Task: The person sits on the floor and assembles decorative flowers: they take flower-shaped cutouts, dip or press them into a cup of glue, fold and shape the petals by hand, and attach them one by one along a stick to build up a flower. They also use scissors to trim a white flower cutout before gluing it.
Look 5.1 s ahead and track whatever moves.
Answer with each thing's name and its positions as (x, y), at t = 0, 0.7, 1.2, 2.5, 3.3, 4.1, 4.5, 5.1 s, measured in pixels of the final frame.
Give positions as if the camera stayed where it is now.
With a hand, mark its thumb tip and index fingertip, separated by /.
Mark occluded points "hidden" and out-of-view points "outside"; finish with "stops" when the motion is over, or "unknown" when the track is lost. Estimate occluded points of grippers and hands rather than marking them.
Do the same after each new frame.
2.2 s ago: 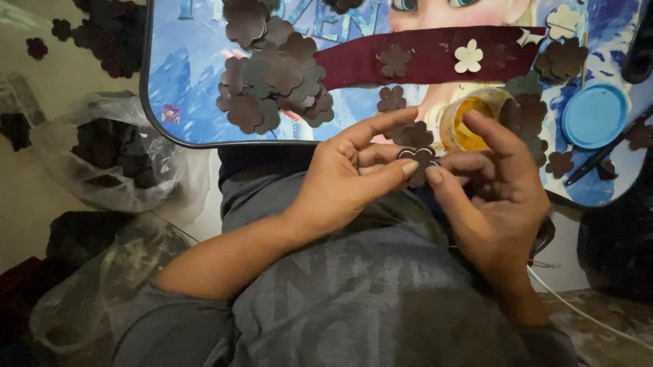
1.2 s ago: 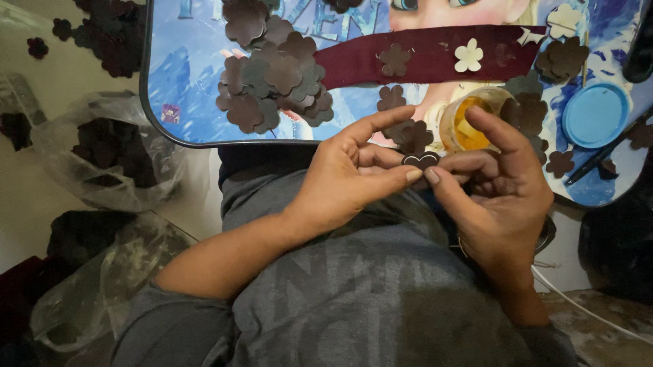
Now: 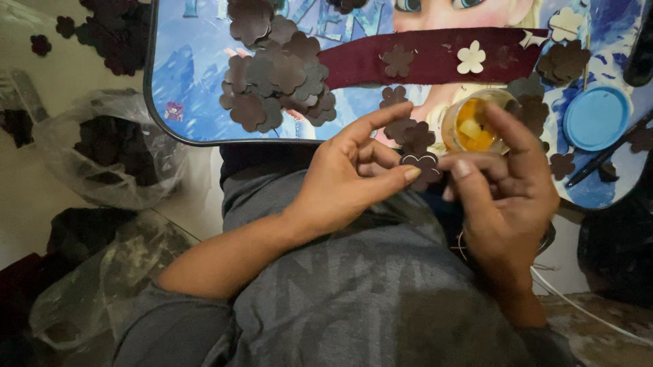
layered brown flower: (420, 169) (418, 165) (419, 139) hidden hidden hidden hidden hidden
white flower cutout with maroon back: (471, 57) (471, 57) (471, 57) (471, 57) (476, 94) (479, 105) (520, 96) (578, 83)
left hand: (410, 174)/(407, 108) (407, 172)/(405, 107) (415, 150)/(414, 87) (466, 48)/(468, 29) (456, 113)/(480, 101) (448, 129)/(468, 115) (499, 42)/(501, 19) (422, 1)/outside
right hand: (458, 166)/(490, 113) (434, 176)/(474, 114) (435, 154)/(477, 95) (550, 70)/(592, 7) (450, 147)/(477, 120) (478, 199)/(493, 177) outside (609, 196)/(557, 147)

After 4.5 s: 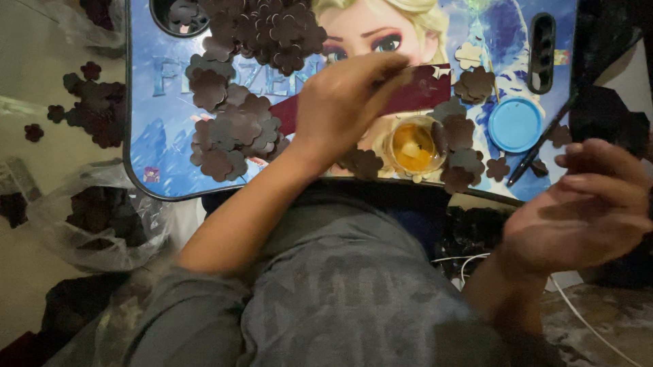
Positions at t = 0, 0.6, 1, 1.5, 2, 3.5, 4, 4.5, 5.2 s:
white flower cutout with maroon back: (437, 122) (483, 104) stops
small brown flower cutout: (338, 103) (338, 103) (340, 100) (344, 88) (342, 56) hidden hidden hidden hidden
small brown flower cutout with white back: hidden hidden hidden hidden hidden (413, 148) (417, 144) (399, 147) (403, 160)
left hand: (414, 81)/(411, 64) (347, 58)/(347, 42) (345, 111)/(342, 85) (345, 87)/(339, 62) (350, 127)/(343, 125) (396, 150)/(403, 112) (396, 145)/(399, 114) (389, 146)/(385, 92) (385, 161)/(390, 97)
right hand: (621, 228)/(567, 176) (519, 194)/(484, 157) (471, 176)/(455, 141) (421, 166)/(435, 144) (420, 168)/(436, 146) (416, 164)/(477, 103) (420, 159)/(503, 107) (426, 166)/(442, 143) (422, 176)/(406, 160)

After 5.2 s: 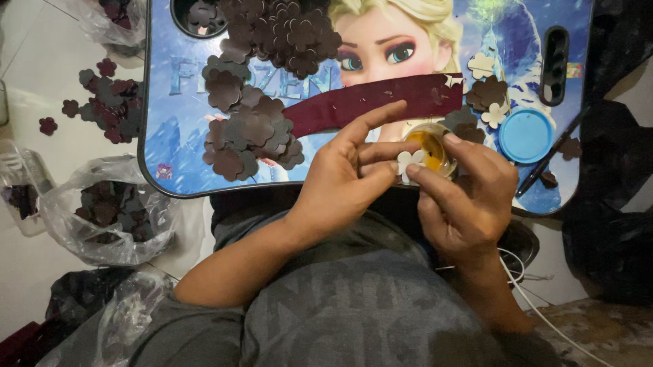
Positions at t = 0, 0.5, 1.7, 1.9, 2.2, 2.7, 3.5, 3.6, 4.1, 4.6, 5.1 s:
small brown flower cutout with white back: (411, 166) (410, 168) (413, 172) (425, 164) (414, 162) (404, 170) (294, 161) (294, 161) (358, 172) (336, 181) (337, 173)
dark gray flower cutout: hidden hidden hidden hidden hidden hidden hidden hidden (284, 109) (319, 138) (344, 144)
left hand: (393, 167)/(400, 103) (394, 169)/(399, 106) (324, 141)/(328, 124) (229, 108)/(223, 92) (266, 140)/(255, 115) (264, 135)/(259, 129) (253, 117)/(244, 112) (219, 100)/(215, 94) (277, 117)/(250, 82) (317, 147)/(314, 119) (327, 148)/(328, 142)
right hand: (430, 183)/(415, 166) (421, 187)/(410, 168) (432, 179)/(462, 146) (445, 169)/(474, 138) (434, 168)/(460, 137) (423, 175)/(445, 139) (307, 159)/(288, 110) (309, 158)/(292, 108) (374, 173)/(395, 118) (355, 177)/(358, 130) (355, 171)/(371, 126)

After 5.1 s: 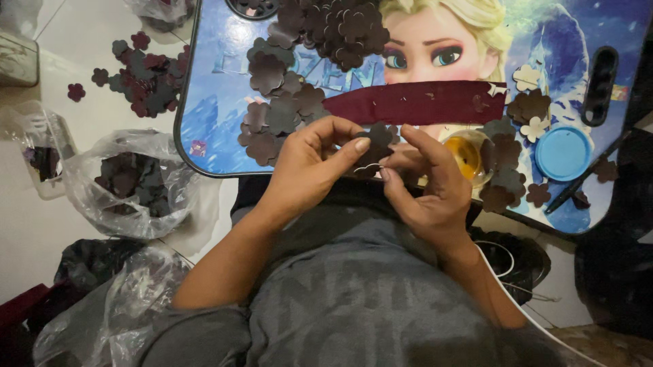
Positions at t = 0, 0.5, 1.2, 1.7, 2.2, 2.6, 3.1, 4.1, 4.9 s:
small brown flower cutout with white back: (368, 170) (360, 182) (426, 182) (431, 190) (426, 186) (423, 184) (416, 175) stops
dark gray flower cutout: (377, 143) (307, 97) (313, 84) stops
large brown flower cutout with maroon back: hidden hidden (388, 172) (416, 183) (421, 185) (422, 183) (416, 176) stops
left hand: (360, 145)/(361, 139) (307, 108)/(295, 84) (376, 158)/(388, 138) (404, 169)/(420, 136) (404, 171)/(419, 133) (396, 161)/(413, 132) (406, 179)/(405, 120) (408, 179)/(402, 121) (408, 186)/(405, 128)
right hand: (386, 170)/(411, 127) (379, 185)/(404, 149) (444, 179)/(497, 123) (454, 186)/(501, 125) (448, 182)/(494, 123) (446, 179)/(491, 120) (447, 173)/(493, 121) (433, 183)/(475, 117) (448, 171)/(482, 117)

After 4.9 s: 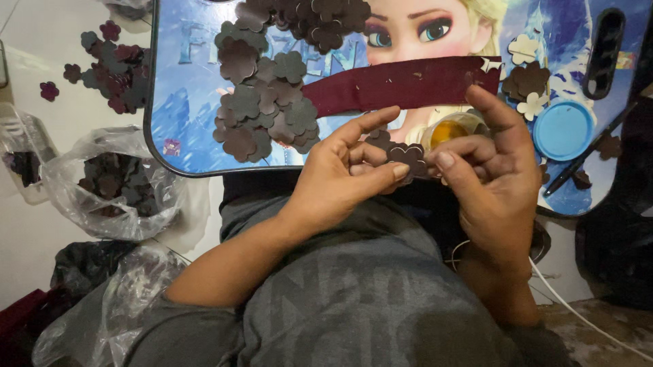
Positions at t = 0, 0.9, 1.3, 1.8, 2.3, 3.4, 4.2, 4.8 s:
small brown flower cutout with white back: (407, 161) (419, 163) (414, 166) (414, 194) (409, 184) hidden hidden hidden
large brown flower cutout with maroon back: (407, 162) (419, 164) (414, 167) (414, 194) (409, 184) (487, 179) (462, 182) (456, 185)
left hand: (398, 173)/(394, 111) (401, 173)/(388, 98) (399, 171)/(392, 103) (400, 195)/(405, 132) (387, 178)/(392, 123) (453, 189)/(463, 123) (442, 182)/(460, 131) (439, 182)/(448, 139)
right hand: (440, 154)/(475, 94) (429, 169)/(468, 99) (426, 173)/(465, 102) (408, 211)/(460, 125) (420, 201)/(492, 124) (484, 190)/(512, 194) (477, 195)/(643, 150) (485, 178)/(565, 127)

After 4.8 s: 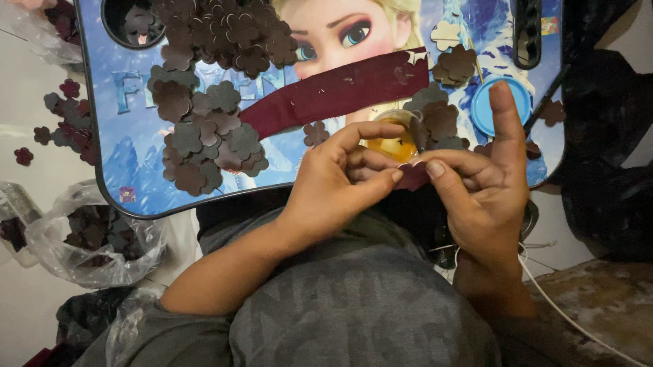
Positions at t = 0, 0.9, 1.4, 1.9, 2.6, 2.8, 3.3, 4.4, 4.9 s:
large brown flower cutout with maroon back: (413, 175) (410, 172) (411, 172) (410, 174) (411, 174) (412, 173) (409, 169) (497, 162) (508, 147)
small brown flower cutout: (315, 133) (315, 133) (315, 133) (315, 133) (315, 133) (315, 133) (315, 133) (315, 133) (308, 113)
left hand: (394, 176)/(396, 133) (391, 172)/(395, 133) (391, 170)/(392, 133) (393, 173)/(394, 138) (391, 171)/(392, 137) (391, 170)/(391, 137) (392, 188)/(397, 155) (348, 167)/(351, 135) (339, 143)/(342, 119)
right hand: (439, 164)/(506, 99) (423, 167)/(489, 94) (437, 160)/(495, 97) (422, 162)/(483, 95) (435, 162)/(487, 103) (433, 163)/(487, 98) (429, 167)/(501, 115) (478, 167)/(535, 109) (512, 151)/(566, 106)

